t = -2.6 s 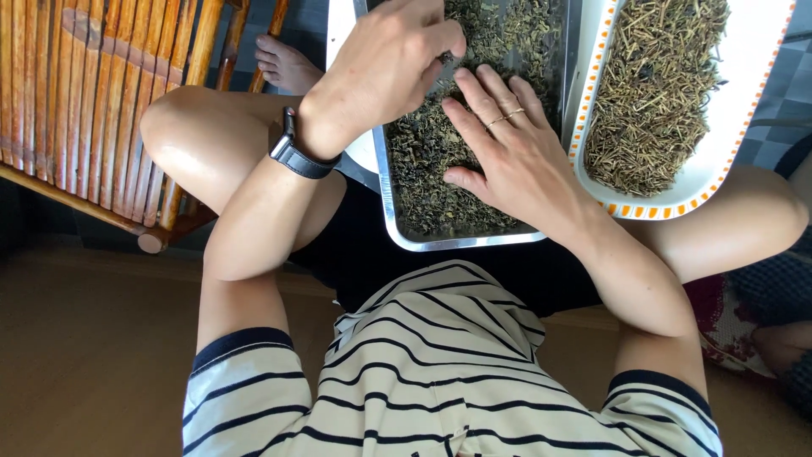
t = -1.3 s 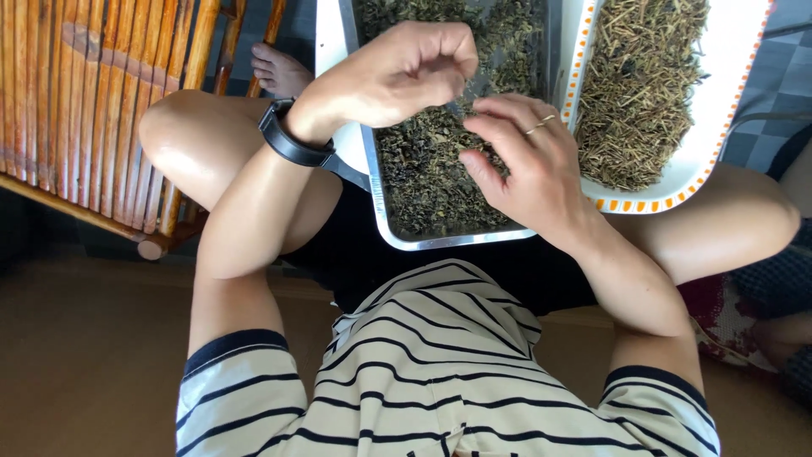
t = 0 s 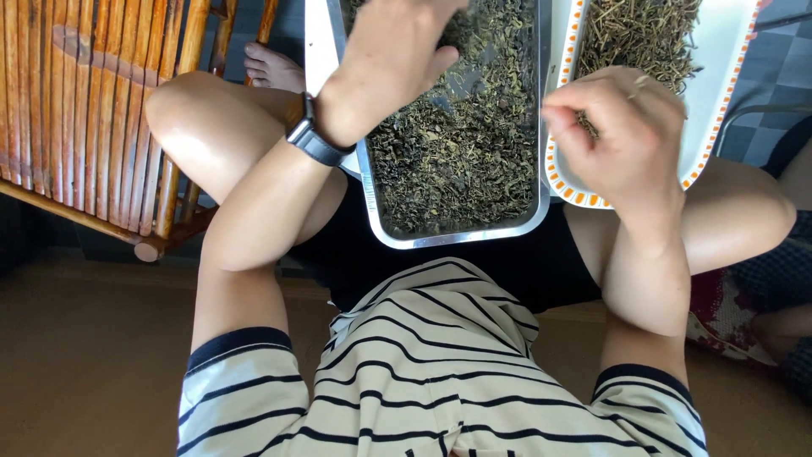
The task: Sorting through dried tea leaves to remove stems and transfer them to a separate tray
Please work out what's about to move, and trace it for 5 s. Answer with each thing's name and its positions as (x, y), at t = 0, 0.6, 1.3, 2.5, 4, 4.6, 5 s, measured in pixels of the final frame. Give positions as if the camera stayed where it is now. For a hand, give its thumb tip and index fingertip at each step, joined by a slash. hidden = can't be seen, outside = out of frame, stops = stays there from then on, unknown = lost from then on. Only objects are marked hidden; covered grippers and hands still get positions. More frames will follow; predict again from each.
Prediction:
handful of dried tea leaves: hidden hidden (468, 141) (463, 92) (472, 118) (468, 130) (478, 146)
left hand: (444, 46)/(462, 13) (420, 24)/(441, 2) (442, 141)/(468, 101) (437, 98)/(446, 105) (461, 68)/(507, 84) (475, 82)/(503, 103) (499, 123)/(514, 130)
right hand: (557, 99)/(562, 103) (658, 60)/(691, 104) (487, 144)/(485, 119) (503, 112)/(500, 93) (471, 119)/(468, 119) (477, 131)/(487, 134) (501, 125)/(511, 124)

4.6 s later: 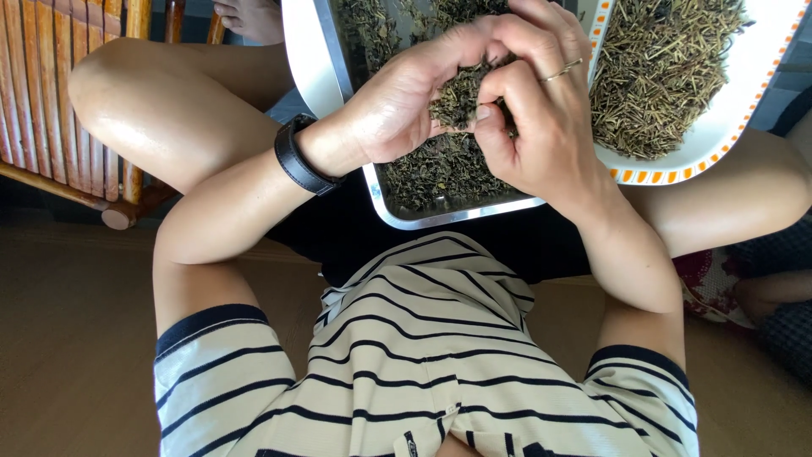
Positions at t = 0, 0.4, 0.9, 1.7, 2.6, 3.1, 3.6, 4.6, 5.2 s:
handful of dried tea leaves: (464, 96) (475, 116) (481, 121) (476, 95) hidden hidden hidden hidden hidden
handful of dried tea leaves: hidden hidden hidden hidden hidden hidden (470, 23) (456, 85) (450, 90)
left hand: (473, 37)/(505, 63) (501, 89)/(517, 97) (505, 100)/(506, 112) (476, 64)/(522, 51) (469, 205)/(543, 102) (485, 116)/(502, 104) (502, 36)/(503, 41) (468, 1)/(491, 78) outside/(504, 76)
right hand: (474, 97)/(486, 101) (503, 90)/(514, 89) (521, 94)/(526, 103) (687, 54)/(653, 50) (683, 37)/(698, 40) (663, 42)/(679, 45) (598, 39)/(611, 45) (457, 104)/(472, 53) (446, 161)/(454, 85)

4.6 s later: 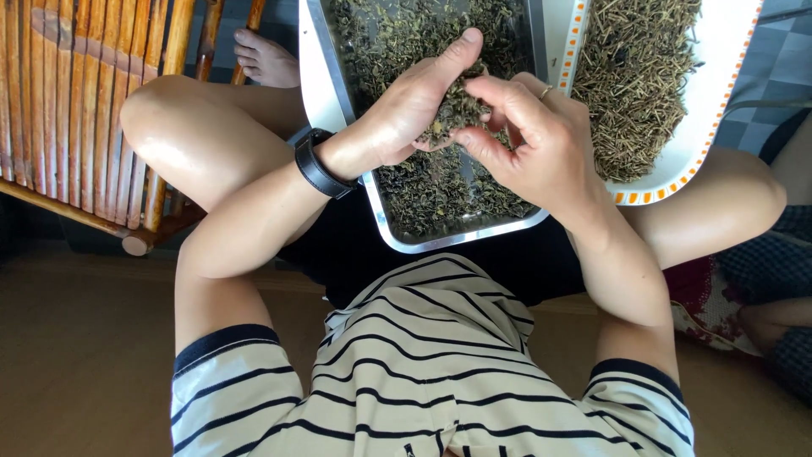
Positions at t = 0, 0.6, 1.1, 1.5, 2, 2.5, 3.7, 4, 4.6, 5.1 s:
left hand: (463, 41)/(486, 105) (464, 35)/(498, 104) (452, 29)/(519, 60) (445, 120)/(478, 15) (489, 215)/(528, 185) (477, 88)/(493, 85) (445, 30)/(471, 23) (410, 6)/(410, 30) (483, 160)/(494, 132) (471, 101)/(468, 108)
right hand: (456, 128)/(468, 85) (446, 180)/(453, 112) (504, 164)/(514, 79) (532, 143)/(557, 72) (553, 137)/(571, 91) (560, 145)/(571, 118) (539, 107)/(544, 85) (522, 119)/(523, 97) (556, 102)/(546, 99) (549, 104)/(549, 94)

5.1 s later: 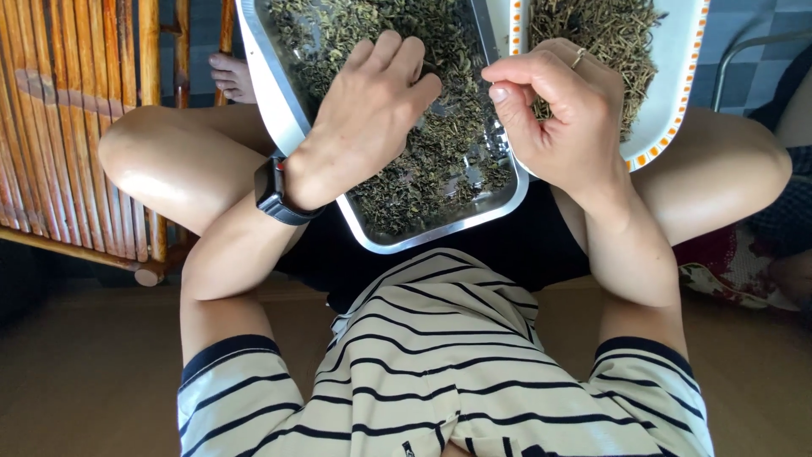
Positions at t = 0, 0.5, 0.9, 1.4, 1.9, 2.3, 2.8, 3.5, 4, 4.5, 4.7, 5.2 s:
left hand: (420, 90)/(419, 98) (445, 116)/(435, 124) (438, 119)/(436, 122) (432, 100)/(429, 110) (435, 102)/(432, 108) (449, 112)/(438, 115) (446, 119)/(439, 121) (442, 120)/(443, 124) (460, 128)/(445, 134) (455, 109)/(442, 114) (457, 118)/(445, 127) (455, 120)/(447, 116)
right hand: (491, 81)/(488, 72) (493, 87)/(493, 81) (493, 90)/(494, 80) (479, 102)/(478, 101) (476, 104)/(476, 100) (450, 126)/(462, 122) (556, 74)/(561, 77) (564, 63)/(564, 62) (559, 65)/(558, 63) (556, 67)/(558, 67) (561, 67)/(564, 69) (554, 69)/(559, 73)

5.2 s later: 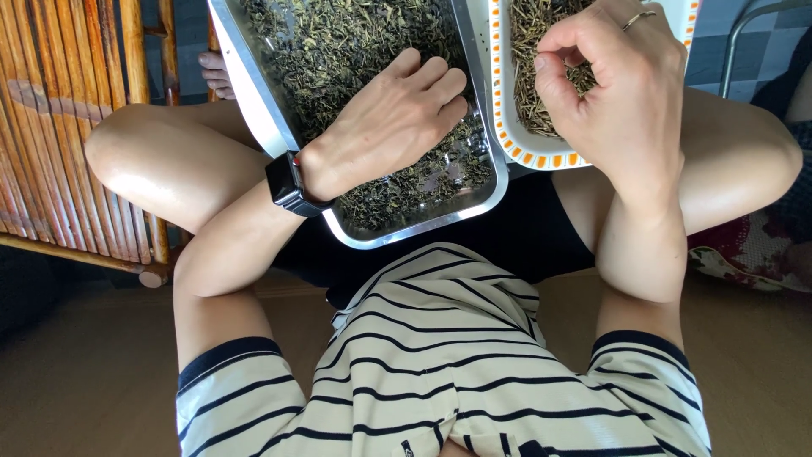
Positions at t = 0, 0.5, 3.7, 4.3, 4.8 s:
left hand: (446, 110)/(438, 107) (435, 106)/(422, 111) (355, 5)/(355, 4) (351, 15)/(354, 17) (368, 11)/(371, 3)
right hand: (545, 53)/(549, 57) (544, 50)/(548, 54) (632, 22)/(645, 17) (622, 23)/(631, 13) (604, 8)/(638, 7)

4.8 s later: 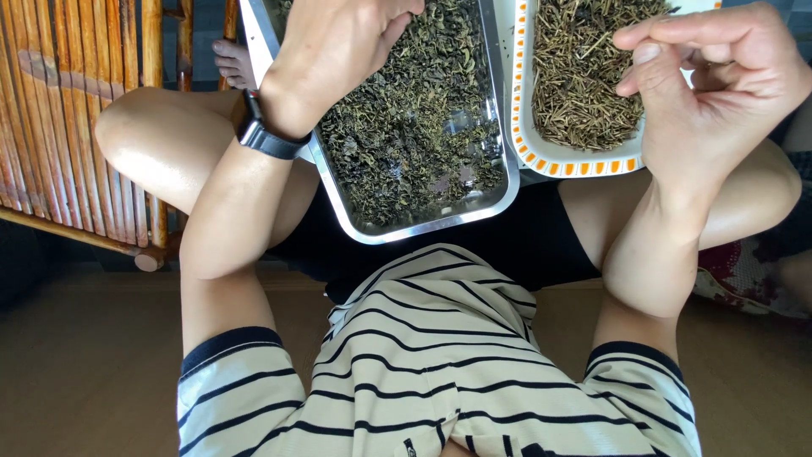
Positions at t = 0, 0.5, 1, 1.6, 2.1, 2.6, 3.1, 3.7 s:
left hand: (402, 11)/(407, 4) (404, 13)/(409, 4) (421, 30)/(426, 27) (405, 10)/(397, 1) (410, 20)/(405, 3) (420, 44)/(431, 32) (473, 120)/(465, 71) (409, 52)/(413, 57)
right hand: (639, 27)/(675, 29) (649, 26)/(679, 29) (635, 15)/(648, 20) (618, 18)/(644, 26) (614, 22)/(631, 26) (685, 0)/outside (482, 109)/(481, 103) (688, 35)/(678, 11)

